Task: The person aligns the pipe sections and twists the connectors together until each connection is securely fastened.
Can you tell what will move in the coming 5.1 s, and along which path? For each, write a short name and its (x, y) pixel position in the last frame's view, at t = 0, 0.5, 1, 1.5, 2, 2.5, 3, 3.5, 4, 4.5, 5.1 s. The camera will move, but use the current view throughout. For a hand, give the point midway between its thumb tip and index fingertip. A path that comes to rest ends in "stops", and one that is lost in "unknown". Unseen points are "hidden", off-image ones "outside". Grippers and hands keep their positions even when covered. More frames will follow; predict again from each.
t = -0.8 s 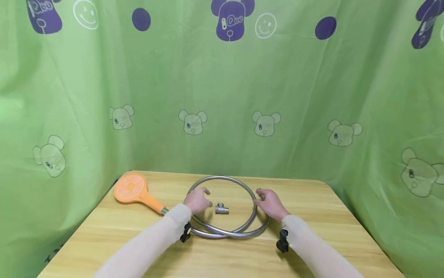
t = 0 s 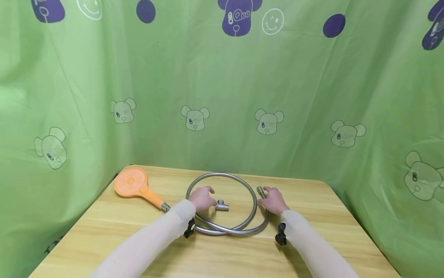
left hand: (226, 197) (227, 197) (230, 200) (230, 200) (231, 201) (234, 204) (234, 204) (236, 204) (235, 206) (235, 203) (239, 201)

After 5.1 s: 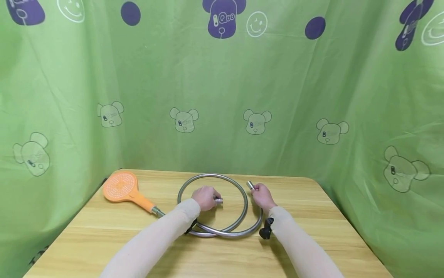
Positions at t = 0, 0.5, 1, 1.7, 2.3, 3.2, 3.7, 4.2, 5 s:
small chrome T-shaped valve connector: (218, 201) (214, 196) (211, 190) (211, 185) stops
left hand: (229, 200) (226, 196) (223, 189) (222, 185) stops
right hand: (262, 189) (259, 187) (255, 185) (246, 183) (239, 184) (236, 186) stops

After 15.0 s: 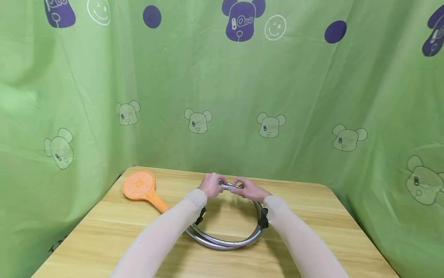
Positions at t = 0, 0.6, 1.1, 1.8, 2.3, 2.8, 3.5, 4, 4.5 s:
small chrome T-shaped valve connector: (222, 185) (222, 185) (222, 184) (223, 184) (222, 184) (224, 183) (237, 177) (246, 179) (254, 185)
right hand: (242, 189) (241, 188) (242, 189) (241, 189) (241, 188) (242, 187) (254, 185) (261, 187) (269, 194)

